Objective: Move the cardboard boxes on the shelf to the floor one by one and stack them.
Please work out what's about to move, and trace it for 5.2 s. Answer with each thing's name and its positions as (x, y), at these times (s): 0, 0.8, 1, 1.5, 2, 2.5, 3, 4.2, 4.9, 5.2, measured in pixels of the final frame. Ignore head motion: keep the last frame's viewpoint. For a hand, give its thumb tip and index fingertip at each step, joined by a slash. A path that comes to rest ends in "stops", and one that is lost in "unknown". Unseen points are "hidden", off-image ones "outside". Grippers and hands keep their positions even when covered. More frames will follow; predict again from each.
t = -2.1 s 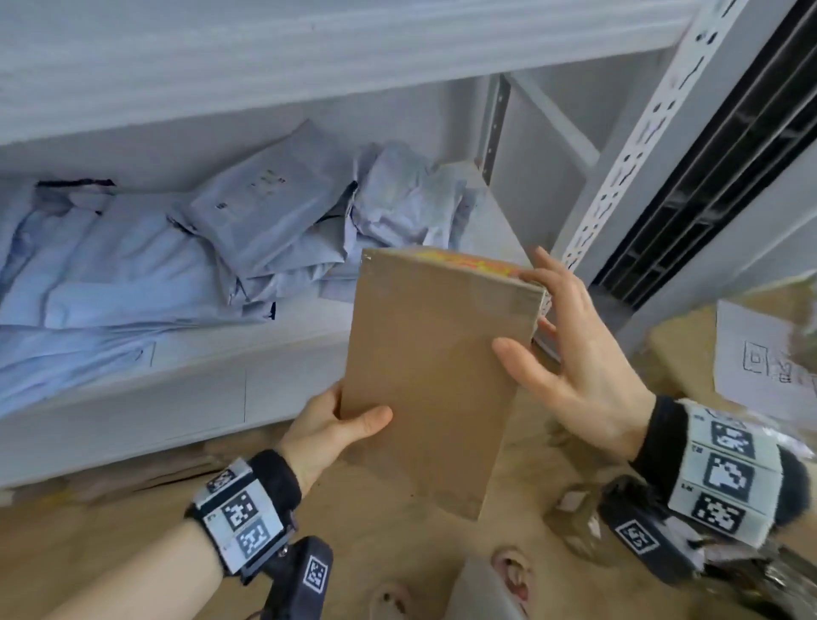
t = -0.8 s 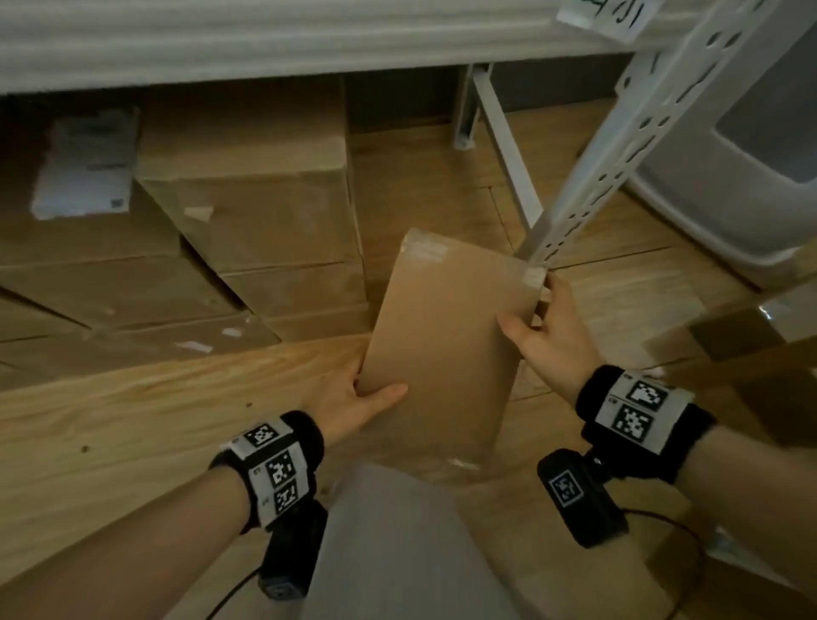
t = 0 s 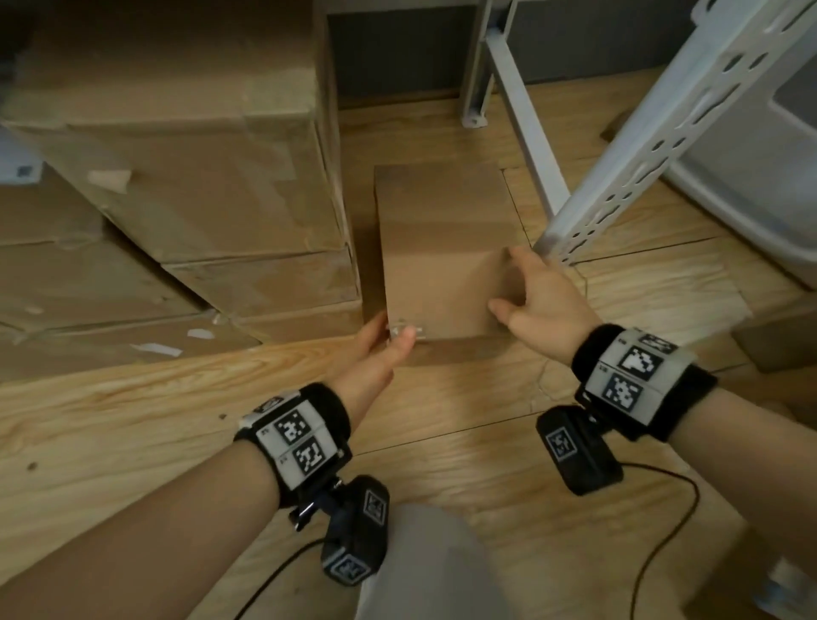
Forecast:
plain brown cardboard box: (444, 256) (435, 202) (488, 134) stops
left hand: (420, 322)/(396, 303) (413, 271)/(386, 308) (402, 338)/(380, 344) unknown
right hand: (489, 300)/(509, 243) (477, 255)/(491, 236) (490, 298)/(491, 262) unknown

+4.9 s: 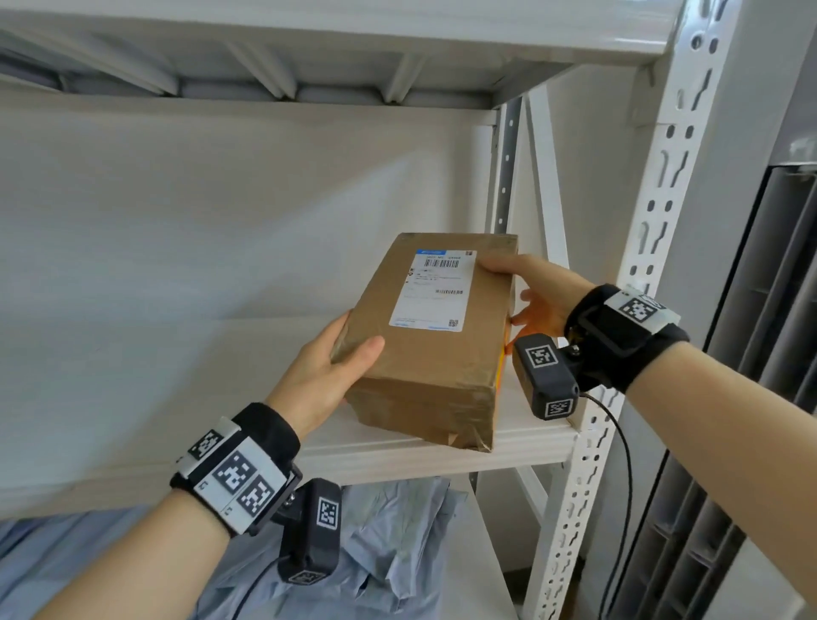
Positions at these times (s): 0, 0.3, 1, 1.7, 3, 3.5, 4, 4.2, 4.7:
cardboard box with shipping label: (434, 335) (434, 323) (439, 412) outside outside outside outside outside outside
left hand: (383, 339)/(383, 311) (364, 376)/(362, 331) (316, 582)/(332, 474) outside outside outside outside outside outside
right hand: (481, 266)/(495, 276) (477, 267)/(508, 243) (434, 502)/(531, 368) outside outside outside outside outside outside

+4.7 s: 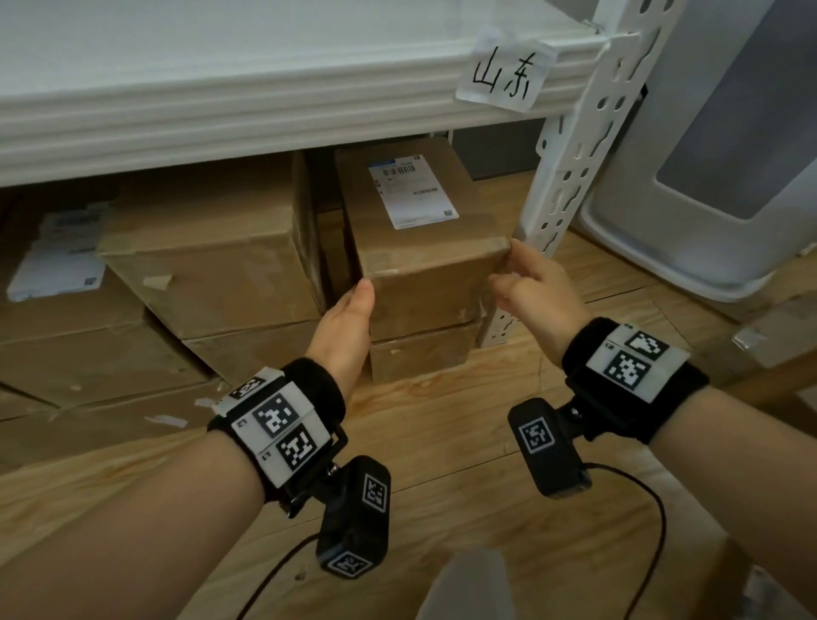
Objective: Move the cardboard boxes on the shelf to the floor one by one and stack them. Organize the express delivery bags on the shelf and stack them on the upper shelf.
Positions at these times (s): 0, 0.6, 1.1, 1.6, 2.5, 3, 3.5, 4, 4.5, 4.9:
left hand: (364, 277)/(356, 284) (374, 298)/(349, 296) (305, 363)/(315, 338) unknown
right hand: (489, 278)/(481, 241) (476, 271)/(502, 237) (488, 259)/(467, 222) unknown

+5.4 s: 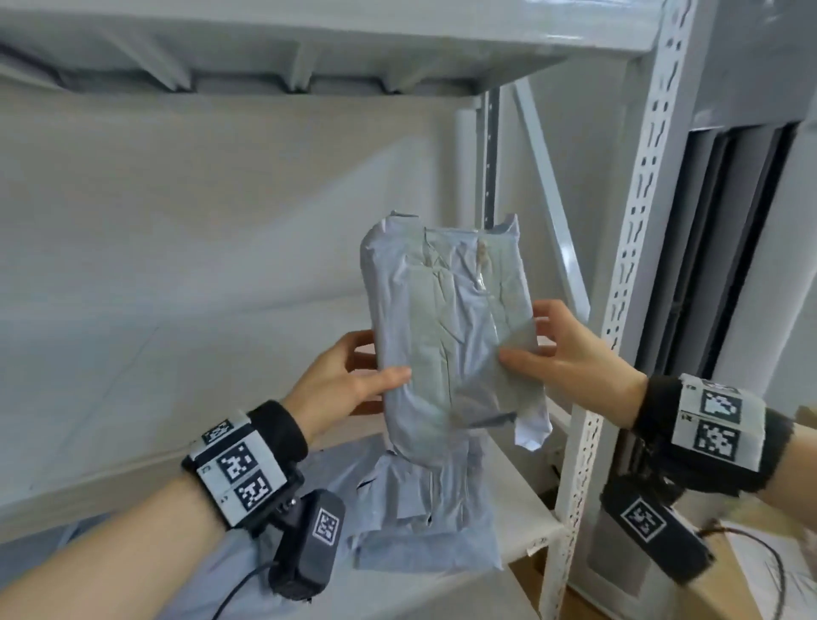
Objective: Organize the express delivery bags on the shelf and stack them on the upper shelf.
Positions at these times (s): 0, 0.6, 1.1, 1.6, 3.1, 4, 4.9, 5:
bulky taped grey mailer bag: (453, 332) (484, 291) (486, 296) (478, 296) hidden hidden hidden hidden
grey mailer bag with yellow-marked label: (322, 489) (322, 489) (322, 489) (322, 489) (322, 489) (380, 496) (386, 513) (373, 520)
left hand: (411, 370)/(388, 334) (452, 297)/(458, 292) (461, 302)/(462, 296) (461, 300)/(447, 285) (285, 541)/(274, 525) (304, 505)/(289, 496) (335, 576)/(329, 554) (326, 604)/(321, 578)
right hand: (501, 350)/(514, 313) (502, 287)/(503, 267) (502, 296)/(502, 287) (497, 289)/(506, 291) (392, 499)/(389, 495) (435, 485)/(432, 486) (445, 522)/(440, 514) (442, 538)/(446, 536)

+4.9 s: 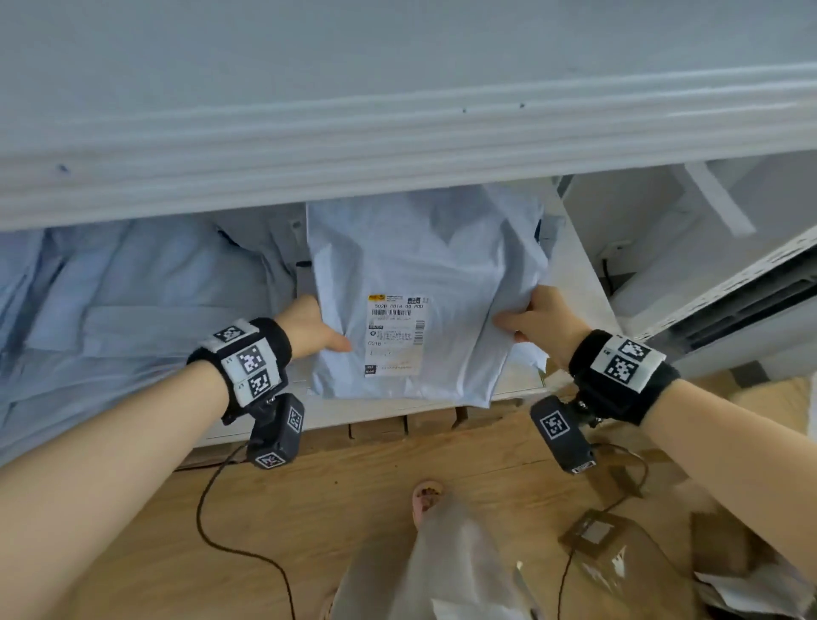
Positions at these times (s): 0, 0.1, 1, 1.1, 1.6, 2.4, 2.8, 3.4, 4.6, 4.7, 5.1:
grey mailer bag with yellow-marked label: (421, 294) (404, 301) outside outside outside outside outside stops
grey mailer bag with black stripe: (377, 269) (377, 269) (377, 269) (377, 269) (377, 269) (377, 269) (377, 269) (377, 269) (406, 288) (408, 294) (401, 295)
left hand: (350, 348)/(346, 321) (337, 377)/(334, 347) outside unknown
right hand: (497, 322)/(494, 313) (491, 343)/(496, 340) unknown

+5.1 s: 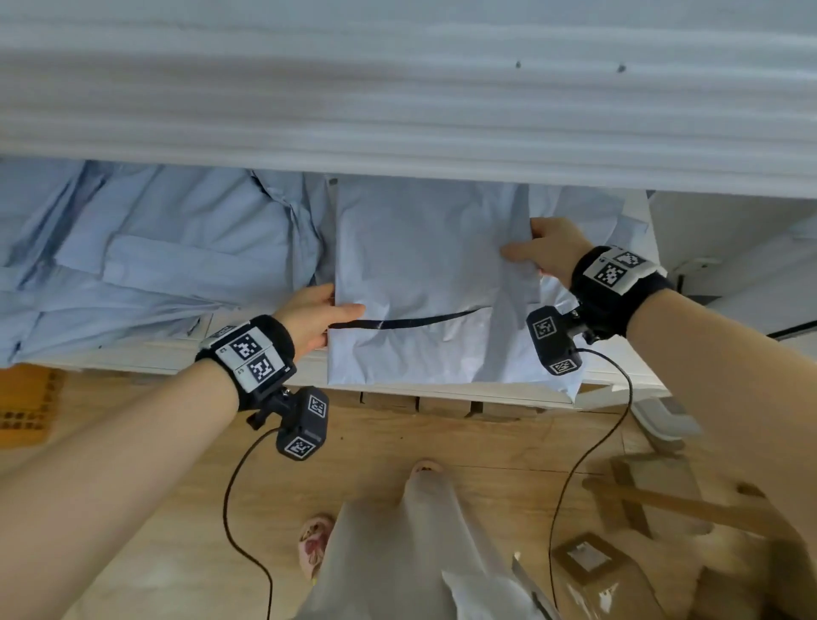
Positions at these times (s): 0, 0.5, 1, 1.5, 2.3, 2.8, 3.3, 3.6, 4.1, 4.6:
grey mailer bag with black stripe: (431, 281) (423, 321) (274, 453) hidden hidden outside outside outside stops
left hand: (363, 314)/(364, 296) (332, 387)/(337, 366) (173, 515)/(174, 479) unknown
right hand: (504, 253)/(504, 245) (509, 333)/(513, 312) (388, 579)/(372, 547) unknown

